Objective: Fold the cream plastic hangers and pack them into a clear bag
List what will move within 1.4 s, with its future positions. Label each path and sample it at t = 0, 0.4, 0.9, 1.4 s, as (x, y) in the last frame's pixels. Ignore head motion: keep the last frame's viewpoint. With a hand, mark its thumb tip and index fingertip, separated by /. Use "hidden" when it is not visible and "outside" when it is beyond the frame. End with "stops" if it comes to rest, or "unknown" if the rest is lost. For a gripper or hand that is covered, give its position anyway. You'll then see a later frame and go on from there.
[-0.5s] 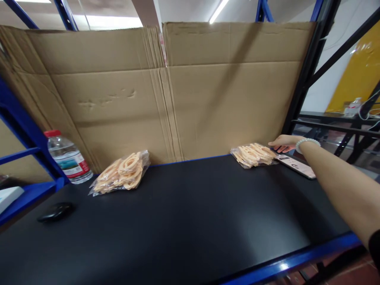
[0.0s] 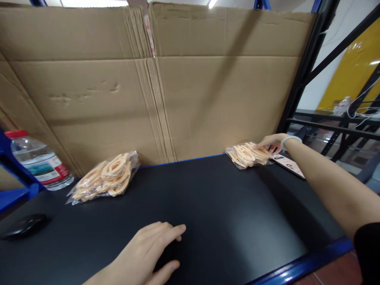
left hand: (171, 257)/(184, 230) (168, 245)/(180, 221) (166, 256)/(181, 230) (167, 239)/(174, 217)

